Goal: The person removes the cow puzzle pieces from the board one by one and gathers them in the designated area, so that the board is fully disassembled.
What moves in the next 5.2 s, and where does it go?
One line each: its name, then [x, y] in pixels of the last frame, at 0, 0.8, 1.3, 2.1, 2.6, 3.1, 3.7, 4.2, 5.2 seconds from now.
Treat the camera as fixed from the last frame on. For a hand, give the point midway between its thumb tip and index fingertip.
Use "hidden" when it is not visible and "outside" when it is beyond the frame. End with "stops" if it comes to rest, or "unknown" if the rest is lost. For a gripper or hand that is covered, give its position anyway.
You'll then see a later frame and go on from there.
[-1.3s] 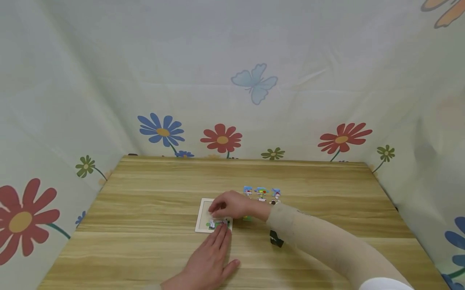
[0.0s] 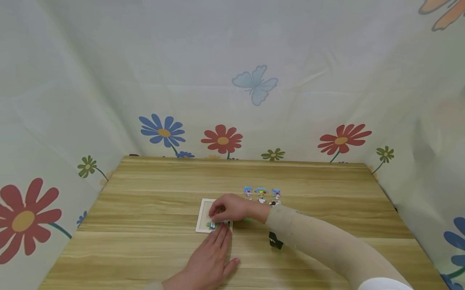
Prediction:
green puzzle piece with cow front legs: [213, 225] [213, 221] [220, 209] [255, 210] [263, 216] stops
right hand: [208, 217] [208, 214] [214, 202] [248, 205] [256, 211] [255, 209] [257, 215] stops

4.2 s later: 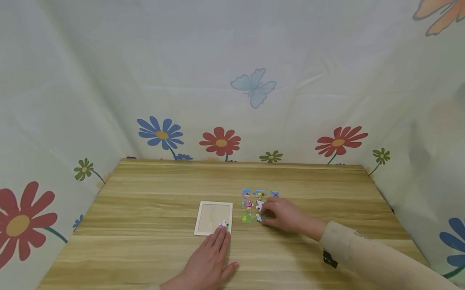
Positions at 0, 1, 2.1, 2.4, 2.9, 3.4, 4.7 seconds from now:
left hand: [229, 245] [229, 245] [229, 243] [228, 243] [228, 245] [225, 246] [206, 238]
right hand: [257, 217] [256, 219] [239, 209] [236, 209] [231, 210] [224, 214] [220, 225]

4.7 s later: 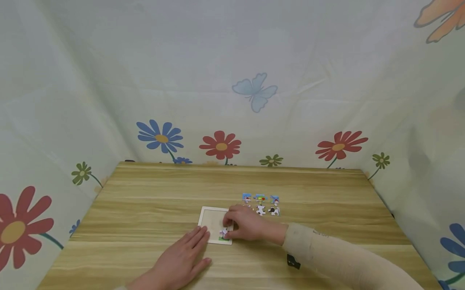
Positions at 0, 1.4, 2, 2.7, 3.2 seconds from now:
corner puzzle piece with cow udder and hind legs: [225, 234] [229, 224] [253, 215] [275, 222] [278, 224]
right hand: [220, 230] [227, 216] [250, 207] [270, 213] [272, 215]

